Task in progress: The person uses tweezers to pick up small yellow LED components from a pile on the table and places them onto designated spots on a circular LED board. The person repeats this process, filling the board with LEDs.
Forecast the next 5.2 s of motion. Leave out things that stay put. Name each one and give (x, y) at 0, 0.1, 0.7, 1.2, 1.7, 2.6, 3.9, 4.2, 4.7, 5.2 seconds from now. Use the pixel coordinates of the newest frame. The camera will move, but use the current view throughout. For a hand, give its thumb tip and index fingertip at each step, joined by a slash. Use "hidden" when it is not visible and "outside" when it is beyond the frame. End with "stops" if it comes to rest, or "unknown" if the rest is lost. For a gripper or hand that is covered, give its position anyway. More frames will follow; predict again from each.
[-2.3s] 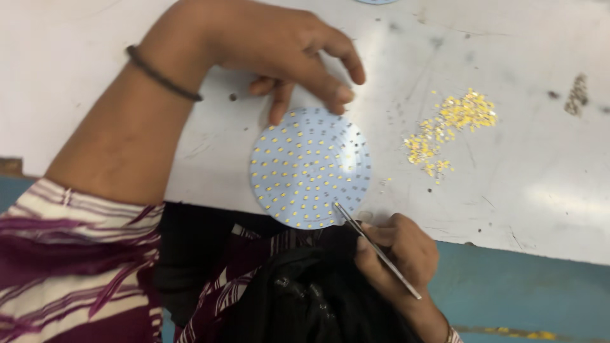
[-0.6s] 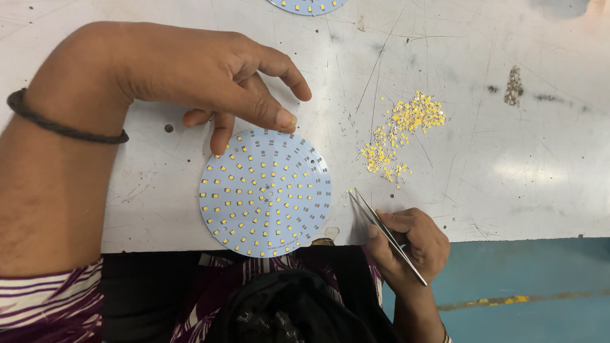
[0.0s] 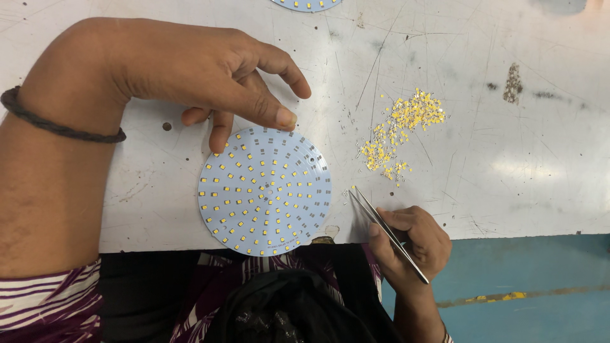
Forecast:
metal tweezers: (391, 235) (390, 234) (394, 248) (349, 259) (432, 221) (393, 231) (396, 227) (374, 256) (360, 260) (383, 250)
small yellow LED chip: (353, 188) (353, 188) (350, 202) (305, 213) hidden hidden hidden hidden hidden hidden
small yellow LED chip: hidden hidden hidden hidden hidden (348, 185) (348, 185) (322, 214) (309, 222) hidden
left hand: (290, 130)/(298, 94) (290, 129)/(299, 94) (289, 127)/(298, 90) (292, 119)/(295, 87) (302, 127)/(308, 89) (297, 128)/(302, 91) (294, 130)/(301, 92) (294, 128)/(302, 92) (293, 119)/(297, 83) (295, 124)/(304, 83)
right hand: (373, 219)/(388, 221) (372, 219)/(388, 221) (376, 228)/(385, 228) (329, 240)/(343, 239) (420, 198)/(424, 198) (373, 218)/(385, 213) (378, 213)/(386, 207) (356, 238)/(367, 236) (339, 245)/(353, 241) (358, 228)/(368, 228)

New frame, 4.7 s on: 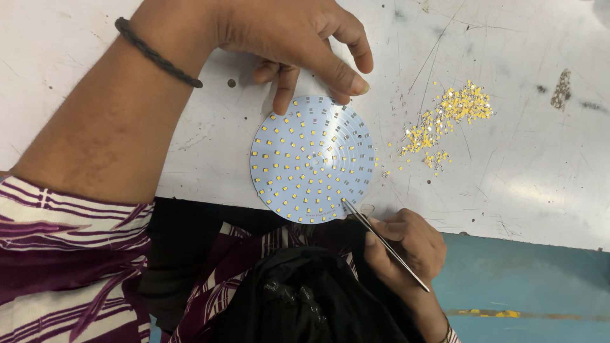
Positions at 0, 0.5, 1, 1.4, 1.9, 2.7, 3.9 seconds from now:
metal tweezers: (386, 245) (410, 237) (413, 213) (393, 245) (378, 256) (430, 222) (428, 219)
small yellow LED chip: hidden hidden (373, 163) (348, 202) (342, 208) hidden hidden
left hand: (352, 92)/(350, 61) (354, 98)/(357, 62) (354, 101)/(355, 66) (349, 97)/(345, 67) (346, 95)/(343, 61) (365, 106)/(355, 70) (356, 97)/(354, 71)
right hand: (366, 228)/(380, 226) (387, 213)/(397, 215) (395, 200)/(406, 194) (377, 227)/(388, 227) (361, 237)/(373, 236) (416, 206)/(427, 207) (411, 205)/(421, 201)

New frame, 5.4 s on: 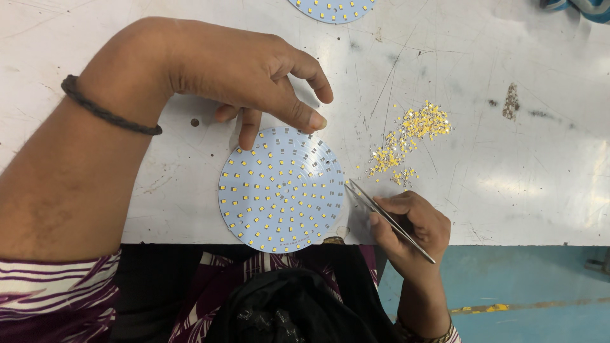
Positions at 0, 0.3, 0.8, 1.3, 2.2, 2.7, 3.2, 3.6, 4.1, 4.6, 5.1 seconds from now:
metal tweezers: (391, 222) (393, 220) (375, 235) (408, 209) (386, 219) (386, 220) (421, 225) (418, 220) (416, 219) (415, 221) (384, 240)
small yellow LED chip: (348, 181) (348, 181) (321, 207) hidden hidden hidden hidden hidden hidden hidden hidden
small yellow LED chip: hidden hidden hidden hidden hidden hidden hidden (372, 182) (372, 182) (369, 185) (331, 210)
right hand: (372, 213)/(382, 205) (374, 212)/(382, 205) (352, 232)/(362, 219) (387, 198)/(394, 194) (367, 220)/(369, 207) (367, 221)/(368, 208) (401, 218)/(407, 213) (399, 212)/(407, 207) (396, 213)/(405, 207) (397, 213)/(404, 205) (363, 233)/(373, 227)

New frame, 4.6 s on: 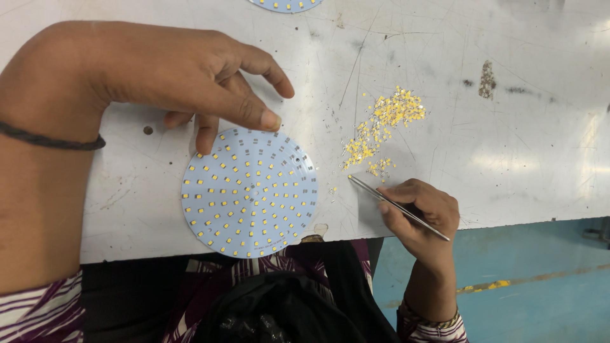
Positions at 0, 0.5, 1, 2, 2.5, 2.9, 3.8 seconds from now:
metal tweezers: (399, 209) (368, 231) (396, 210) (385, 209) (385, 210) (376, 249) (373, 240)
small yellow LED chip: (350, 176) (312, 206) hidden hidden hidden hidden hidden
small yellow LED chip: (335, 190) (335, 190) (335, 190) (335, 190) (333, 180) (313, 223) (311, 214)
left hand: (278, 129)/(284, 94) (269, 125)/(272, 83) (277, 124)/(281, 90) (277, 129)/(281, 91) (284, 130)/(286, 90) (262, 119)/(269, 80) (274, 112)/(270, 77)
right hand: (380, 202)/(387, 193) (347, 226)/(356, 219) (373, 204)/(379, 199) (365, 206)/(373, 195) (364, 208)/(374, 197) (354, 239)/(363, 233) (353, 227)/(363, 220)

